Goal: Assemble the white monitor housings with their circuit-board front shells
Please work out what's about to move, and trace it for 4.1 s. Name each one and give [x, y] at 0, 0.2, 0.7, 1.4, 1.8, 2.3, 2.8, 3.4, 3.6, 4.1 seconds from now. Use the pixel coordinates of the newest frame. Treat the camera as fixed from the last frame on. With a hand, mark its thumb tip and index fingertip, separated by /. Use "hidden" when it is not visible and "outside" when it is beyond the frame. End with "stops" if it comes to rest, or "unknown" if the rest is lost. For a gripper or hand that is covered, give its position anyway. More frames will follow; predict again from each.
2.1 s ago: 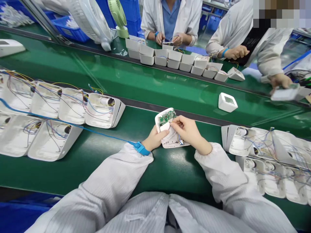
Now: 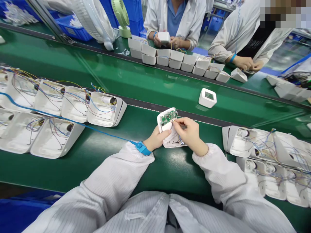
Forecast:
left hand: [173, 130]/[175, 123] [173, 131]/[175, 124] [173, 130]/[176, 122] [173, 131]/[175, 123] [173, 131]/[176, 121] [169, 131]/[171, 122] [169, 132]/[172, 122] [171, 132]/[174, 123] [168, 131]/[172, 123] [155, 115]/[167, 118]

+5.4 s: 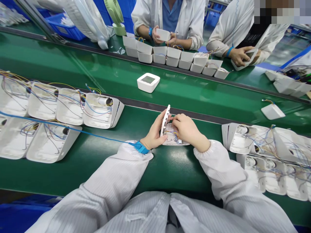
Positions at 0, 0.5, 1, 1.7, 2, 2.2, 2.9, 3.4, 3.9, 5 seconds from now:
white front shell with circuit board and screen: [165, 120] [165, 120] [166, 120] [167, 120] [169, 120] [169, 121] [166, 119] [170, 122] [177, 133] [173, 129]
white monitor housing with wires: [175, 138] [175, 138] [175, 138] [175, 138] [175, 138] [175, 138] [175, 138] [175, 138] [179, 136] [172, 124]
left hand: [169, 138]/[168, 112] [167, 138]/[169, 114] [167, 137]/[169, 114] [168, 135]/[171, 114] [171, 136]/[172, 112] [171, 136]/[172, 113] [169, 134]/[170, 113] [173, 138]/[172, 113] [174, 147]/[183, 124] [168, 123]/[169, 117]
right hand: [173, 127]/[172, 126] [169, 125]/[169, 125] [170, 124]/[169, 125] [170, 125]/[170, 127] [170, 125]/[171, 126] [170, 125]/[170, 127] [173, 137]/[170, 131] [175, 129]/[172, 130] [179, 127]/[176, 127] [176, 117]/[174, 112]

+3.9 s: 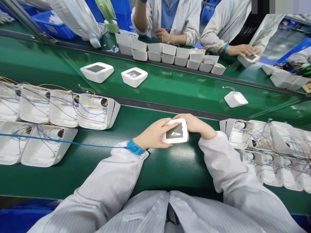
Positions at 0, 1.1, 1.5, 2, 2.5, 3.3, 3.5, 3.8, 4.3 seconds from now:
white front shell with circuit board and screen: [175, 131] [171, 128] [172, 128] [173, 130] [174, 117] [169, 127] [168, 121] [166, 121] [165, 121]
white monitor housing with wires: [177, 135] [169, 122] [170, 121] [170, 122] [172, 109] [167, 121] [166, 116] [163, 116] [162, 116]
left hand: [172, 145]/[181, 122] [165, 121]/[166, 116] [166, 123]/[169, 117] [167, 125]/[170, 118] [166, 121]/[161, 106] [168, 128]/[167, 114] [166, 125]/[162, 110] [167, 123]/[159, 110] [167, 123]/[160, 111]
right hand: [177, 125]/[173, 125] [173, 115]/[172, 110] [174, 114]/[172, 112] [175, 114]/[174, 115] [176, 116]/[180, 100] [163, 131]/[163, 114] [168, 125]/[167, 109] [168, 123]/[167, 111] [168, 122]/[167, 112]

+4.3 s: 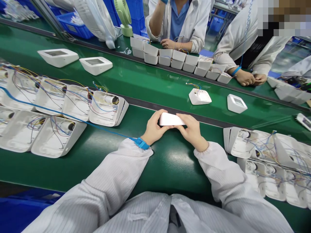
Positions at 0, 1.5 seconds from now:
white front shell with circuit board and screen: [172, 124] [207, 96]
white monitor housing with wires: [171, 118] [207, 101]
left hand: [173, 125]/[168, 114] [174, 127]/[174, 126]
right hand: [175, 125]/[174, 115] [212, 104]/[215, 100]

